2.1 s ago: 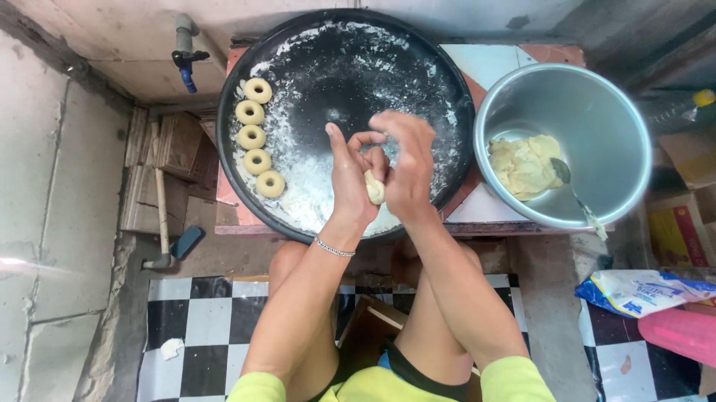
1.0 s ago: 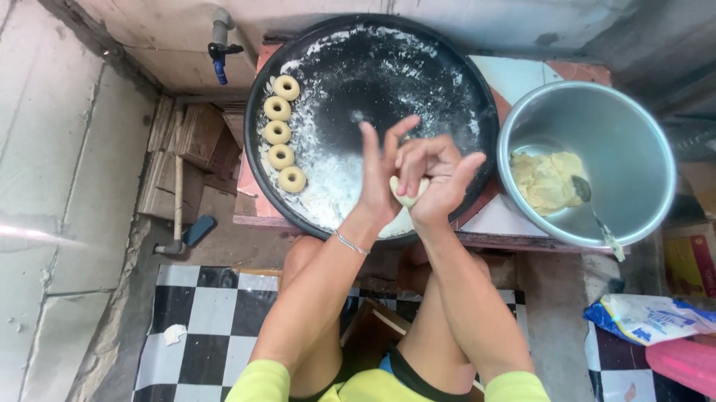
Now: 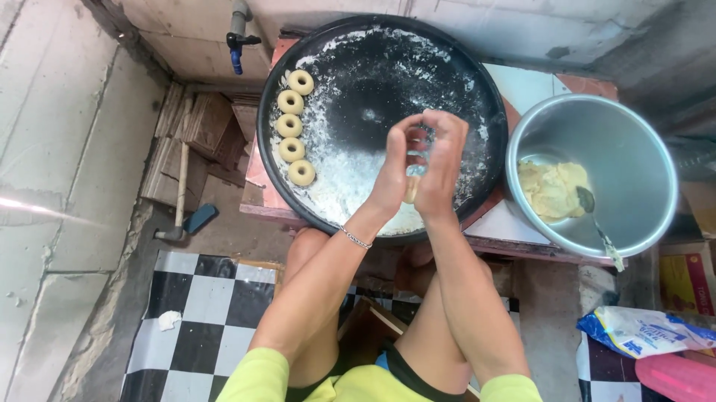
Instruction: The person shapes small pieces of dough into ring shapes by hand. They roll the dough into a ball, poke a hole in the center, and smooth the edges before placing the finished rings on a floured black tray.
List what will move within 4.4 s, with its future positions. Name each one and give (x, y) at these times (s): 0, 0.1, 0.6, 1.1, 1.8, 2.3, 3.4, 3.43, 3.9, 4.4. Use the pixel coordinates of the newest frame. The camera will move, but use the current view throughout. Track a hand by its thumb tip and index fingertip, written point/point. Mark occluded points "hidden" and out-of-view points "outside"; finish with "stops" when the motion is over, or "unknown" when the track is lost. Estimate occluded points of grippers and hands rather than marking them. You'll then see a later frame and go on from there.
pale dough piece: (412, 189) (412, 189) (413, 192) (413, 192) (414, 192) (407, 191) (416, 143) (417, 144) (420, 138) (422, 141)
left hand: (396, 132)/(425, 114) (406, 143)/(432, 126) (374, 126)/(424, 125) (390, 133)/(436, 123) (393, 130)/(433, 126) (363, 132)/(412, 141) (412, 124)/(429, 128) (410, 123)/(428, 124) (433, 137)/(425, 116) (425, 137)/(419, 128)
right hand: (446, 145)/(428, 117) (422, 139)/(425, 113) (486, 164)/(412, 175) (426, 136)/(431, 107) (433, 134)/(430, 109) (463, 160)/(404, 155) (410, 150)/(415, 130) (409, 152)/(416, 129) (408, 151)/(432, 119) (429, 148)/(423, 145)

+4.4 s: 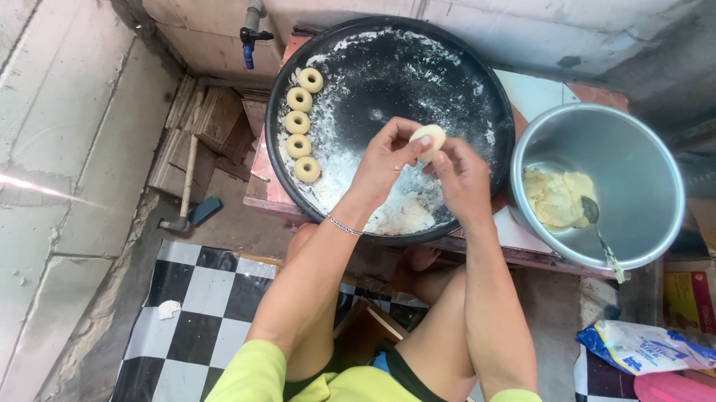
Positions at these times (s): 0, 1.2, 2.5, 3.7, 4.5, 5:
pale dough piece: (427, 142) (402, 139) (413, 186) hidden (418, 138) (414, 159)
small dough scrap: hidden (547, 134) (583, 207) stops
left hand: (431, 139)/(425, 129) (424, 140)/(419, 134) (380, 130)/(430, 137) (454, 158)/(468, 150) (418, 134)/(423, 120) (420, 143)/(423, 150)
right hand: (434, 149)/(428, 146) (531, 129)/(543, 126) (450, 171)/(427, 141) (487, 144)/(470, 103) (414, 145)/(430, 140) (421, 153)/(409, 181)

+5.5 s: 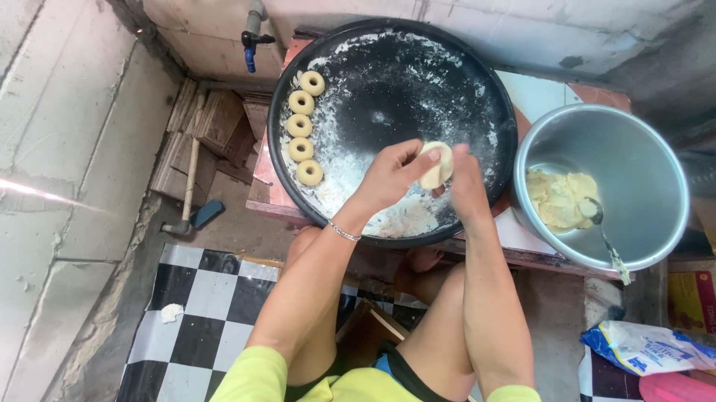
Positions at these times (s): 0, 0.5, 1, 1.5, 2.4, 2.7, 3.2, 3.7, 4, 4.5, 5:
pale dough piece: (436, 164) (425, 167) (426, 188) (408, 210) (495, 251) (451, 234) (426, 219) (422, 186) (407, 172) (434, 163) (413, 163)
left hand: (435, 155)/(426, 173) (436, 171)/(427, 171) (431, 169)/(429, 179) (413, 233)/(401, 219) (503, 251)/(497, 245) (454, 232)/(448, 221) (441, 221)/(433, 217) (427, 195)/(426, 188) (417, 169)/(414, 173) (441, 170)/(433, 166) (415, 157)/(412, 160)
right hand: (460, 142)/(432, 184) (437, 151)/(430, 184) (438, 156)/(431, 191) (414, 171)/(420, 208) (514, 212)/(502, 217) (460, 194)/(461, 199) (429, 178)/(433, 194) (441, 144)/(437, 168) (421, 133)/(421, 161) (468, 125)/(455, 153) (463, 127)/(423, 146)

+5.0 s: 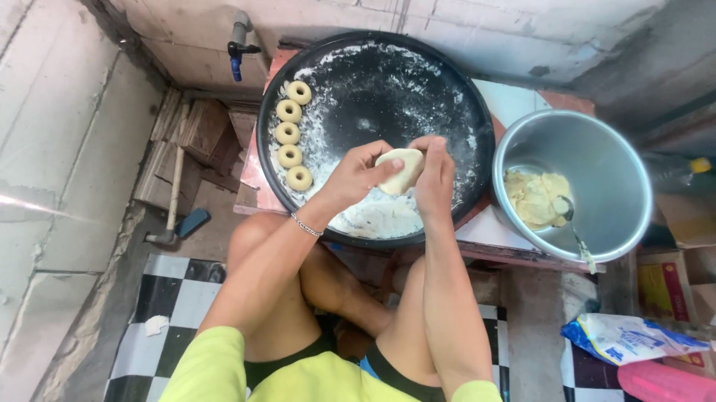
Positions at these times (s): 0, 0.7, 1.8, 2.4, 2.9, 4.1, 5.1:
left hand: (401, 164)/(398, 167) (399, 161)/(395, 165) (389, 149)/(389, 161) (402, 168)/(396, 167) (399, 173)/(393, 180) (392, 164)/(397, 164) (389, 158)/(393, 151)
right hand: (445, 136)/(408, 154) (429, 138)/(412, 154) (409, 142)/(393, 162) (413, 138)/(406, 151) (416, 136)/(402, 153) (399, 151)/(400, 144) (394, 149)/(395, 145)

